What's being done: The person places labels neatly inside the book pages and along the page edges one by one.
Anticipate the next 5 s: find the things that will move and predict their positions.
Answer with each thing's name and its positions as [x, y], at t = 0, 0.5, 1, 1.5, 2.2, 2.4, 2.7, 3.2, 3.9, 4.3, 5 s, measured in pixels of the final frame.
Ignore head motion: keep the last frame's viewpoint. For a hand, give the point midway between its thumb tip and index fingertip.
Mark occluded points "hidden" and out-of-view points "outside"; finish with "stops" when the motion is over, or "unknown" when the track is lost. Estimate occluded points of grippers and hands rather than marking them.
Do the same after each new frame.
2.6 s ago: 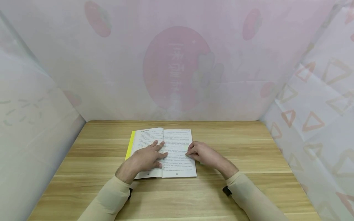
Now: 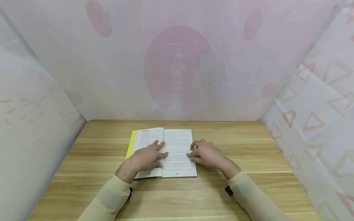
pale green sticky label pad: [205, 157] [205, 157] [205, 157] [205, 157] [205, 157] [205, 157] [205, 157] [209, 157] [212, 156] stops
left hand: [161, 160] [161, 160] [162, 159] [164, 162] [169, 172] [169, 171] [168, 171] [169, 171] [168, 170] stops
right hand: [185, 157] [190, 157] [191, 157] [191, 157] [192, 155] [193, 156] [196, 159] [200, 159] [203, 158] [204, 155] [205, 154]

